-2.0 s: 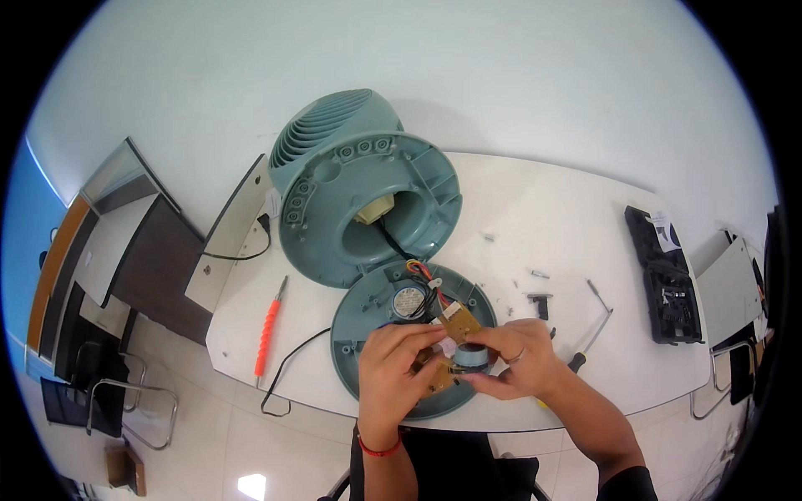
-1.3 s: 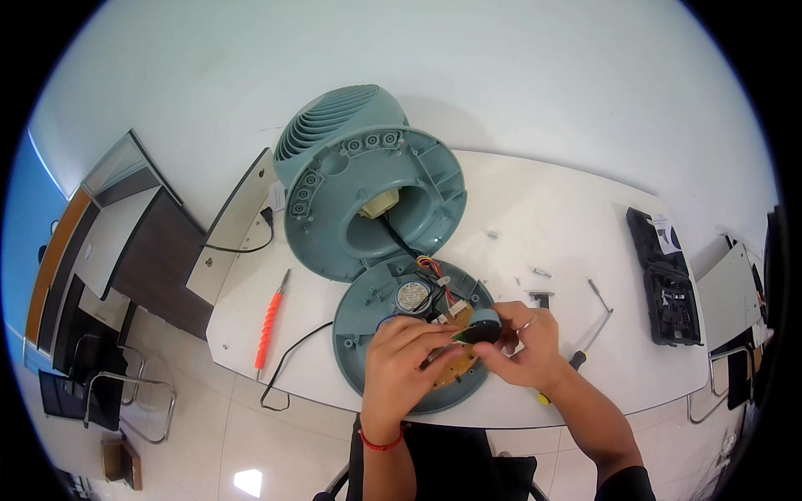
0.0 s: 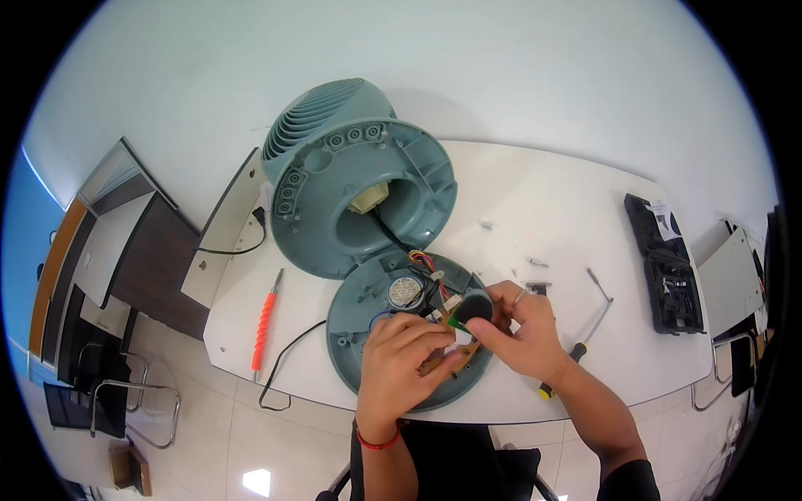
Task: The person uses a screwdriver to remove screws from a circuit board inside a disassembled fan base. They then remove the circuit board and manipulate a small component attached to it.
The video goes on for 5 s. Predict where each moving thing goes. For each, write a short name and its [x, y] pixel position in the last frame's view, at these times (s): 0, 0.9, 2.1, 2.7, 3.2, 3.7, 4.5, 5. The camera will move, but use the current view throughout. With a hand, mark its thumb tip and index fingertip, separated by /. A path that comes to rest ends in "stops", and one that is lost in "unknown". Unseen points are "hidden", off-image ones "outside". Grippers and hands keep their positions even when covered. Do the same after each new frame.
brown circuit board: [445, 342] [445, 342] [442, 342] [429, 347] [431, 347] [433, 343] stops
round grey-green control knob module with ribbon cable: [474, 308] [471, 306] [470, 305] [463, 352] [448, 386] [444, 385] [454, 383] [456, 384]
left hand: [455, 356]/[448, 342] [457, 360]/[449, 341] [455, 362]/[450, 343] [313, 378]/[335, 279] [287, 389]/[312, 284] [423, 347]/[423, 320] [439, 350]/[438, 338] [445, 356]/[439, 347]
right hand: [466, 327]/[477, 304] [467, 323]/[472, 299] [467, 321]/[470, 301] [465, 374]/[459, 335] [457, 390]/[448, 371] [456, 378]/[446, 373] [465, 347]/[461, 327] [462, 352]/[456, 337]

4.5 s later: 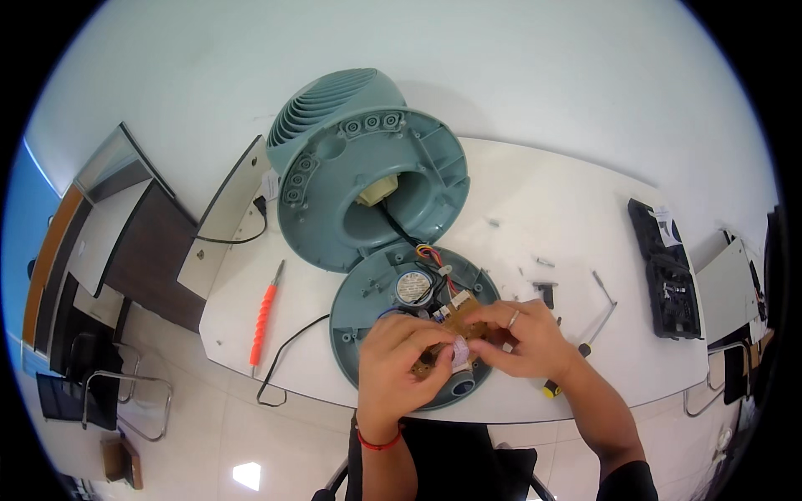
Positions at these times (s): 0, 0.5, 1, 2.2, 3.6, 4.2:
left hand: [445, 348]/[446, 335] [452, 354]/[446, 345] [453, 354]/[447, 350] [448, 354]/[444, 347] [455, 356]/[445, 358] [457, 355]/[448, 355]
right hand: [472, 345]/[469, 325] [469, 350]/[463, 335] [469, 350]/[467, 336] [470, 351]/[469, 342] [472, 350]/[478, 348] [473, 350]/[475, 347]

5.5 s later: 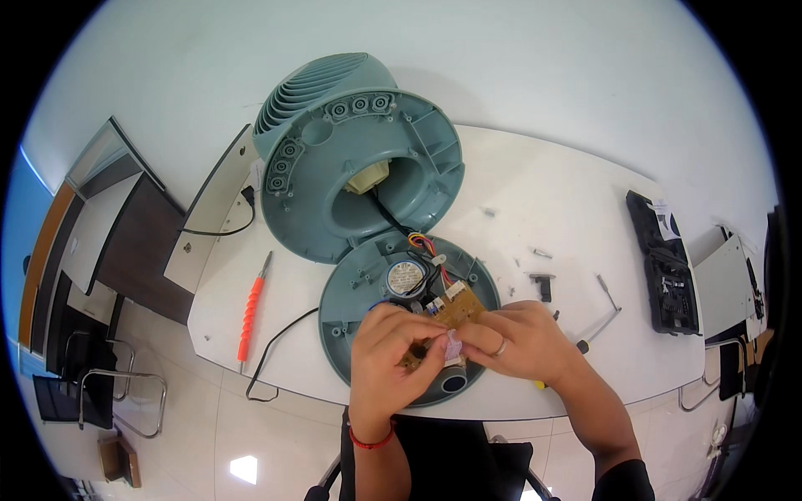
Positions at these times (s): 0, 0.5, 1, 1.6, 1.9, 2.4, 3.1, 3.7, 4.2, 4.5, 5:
round grey-green control knob module with ribbon cable: [452, 380] [446, 385] [465, 307] [467, 284] [467, 281] [468, 278] [469, 284] [461, 299] [455, 333] [451, 332] [458, 275]
left hand: [439, 340]/[437, 332] [416, 339]/[436, 330] [420, 342]/[438, 327] [435, 348]/[443, 332] [438, 348]/[443, 333] [438, 346]/[443, 331] [438, 344]/[445, 328] [438, 338]/[441, 326] [431, 337]/[434, 326] [434, 339]/[435, 326] [448, 344]/[445, 329]
right hand: [466, 344]/[461, 332] [465, 344]/[461, 330] [462, 332]/[474, 325] [465, 324]/[470, 333] [466, 321]/[467, 331] [465, 320]/[463, 329] [465, 322]/[469, 332] [461, 325]/[469, 330] [463, 329]/[457, 321] [462, 330]/[458, 324] [464, 316]/[464, 322]

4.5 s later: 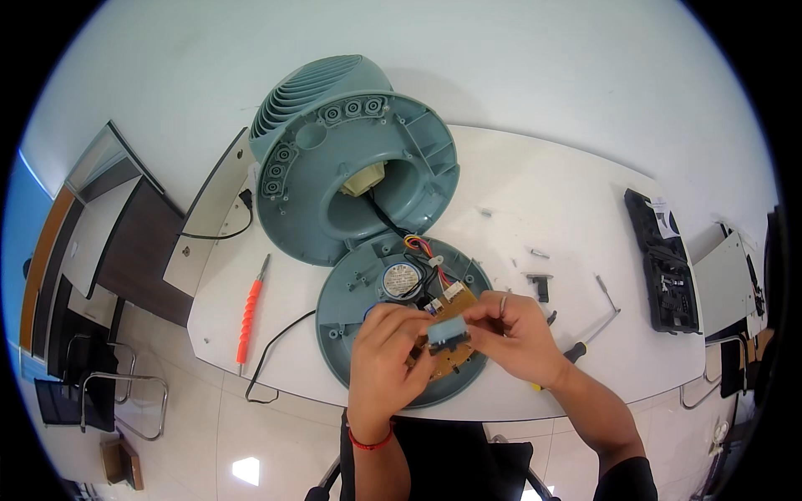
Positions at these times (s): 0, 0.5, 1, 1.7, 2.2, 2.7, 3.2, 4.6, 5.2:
round grey-green control knob module with ribbon cable: [447, 333] [455, 277] [448, 314] [443, 368] [444, 363] [448, 367] [451, 366] [456, 354] [456, 348]
left hand: [431, 340]/[431, 328] [445, 346]/[441, 330] [439, 340]/[431, 326] [422, 326]/[426, 311] [421, 323]/[426, 310] [424, 331]/[429, 326] [422, 330]/[427, 324] [457, 368]/[436, 345] [459, 366]/[439, 336]
right hand: [458, 331]/[455, 325] [461, 318]/[461, 324] [460, 323]/[458, 324] [473, 333]/[471, 310] [474, 343]/[466, 297] [473, 340]/[465, 304] [473, 325]/[475, 302] [458, 370]/[465, 345] [464, 364]/[454, 328]

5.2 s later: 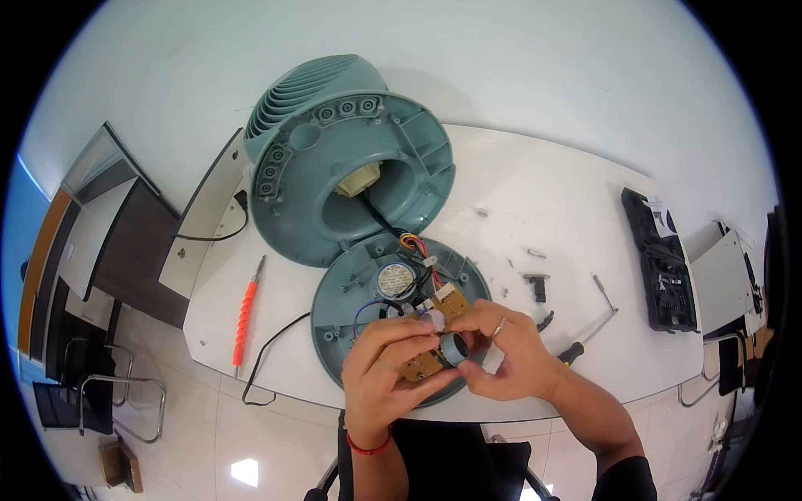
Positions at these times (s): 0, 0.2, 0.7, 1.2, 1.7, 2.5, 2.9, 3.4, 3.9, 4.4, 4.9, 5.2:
round grey-green control knob module with ribbon cable: [452, 349] [456, 347] [456, 347] [457, 343] [455, 340] [455, 341] [456, 342] [454, 341] [454, 341] [462, 340] stops
left hand: [455, 367]/[435, 338] [456, 368]/[436, 337] [454, 364]/[438, 337] [453, 361]/[439, 334] [450, 359]/[435, 331] [452, 361]/[436, 331] [453, 362]/[437, 329] [451, 360]/[436, 327] [448, 359]/[433, 331] [452, 361]/[442, 334] [451, 360]/[438, 337] [434, 345]/[436, 327]
right hand: [460, 366]/[450, 330] [462, 365]/[455, 329] [455, 357]/[473, 344] [459, 354]/[468, 337] [461, 353]/[458, 321] [458, 353]/[459, 325] [457, 349]/[470, 337] [458, 348]/[461, 328] [462, 357]/[460, 319] [459, 356]/[459, 321] [472, 347]/[459, 318] [469, 344]/[456, 315]

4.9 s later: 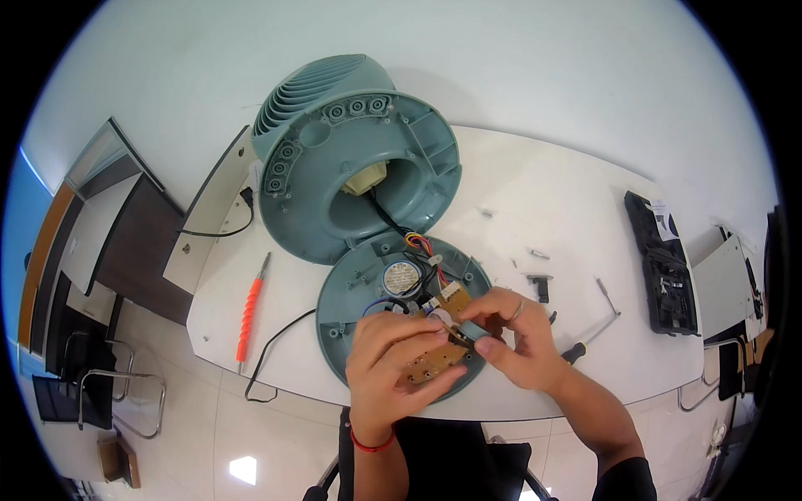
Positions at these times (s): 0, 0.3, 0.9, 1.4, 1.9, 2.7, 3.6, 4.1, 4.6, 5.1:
round grey-green control knob module with ribbon cable: [471, 336] [469, 334] [462, 340] [466, 322] [471, 299] [442, 278] [438, 283] [434, 291] stops
left hand: [455, 359]/[443, 335] [438, 343]/[440, 326] [434, 349]/[440, 324] [433, 338]/[432, 306] [439, 350]/[435, 344] [440, 354]/[431, 352] [443, 355]/[435, 351] [444, 352]/[437, 348] stops
right hand: [475, 345]/[463, 317] [473, 343]/[461, 314] [465, 361]/[456, 321] [471, 339]/[468, 302] [483, 322]/[489, 309] [470, 329]/[451, 273] [473, 330]/[444, 272] [472, 334]/[442, 276] [475, 329]/[456, 272] [472, 333]/[456, 270]

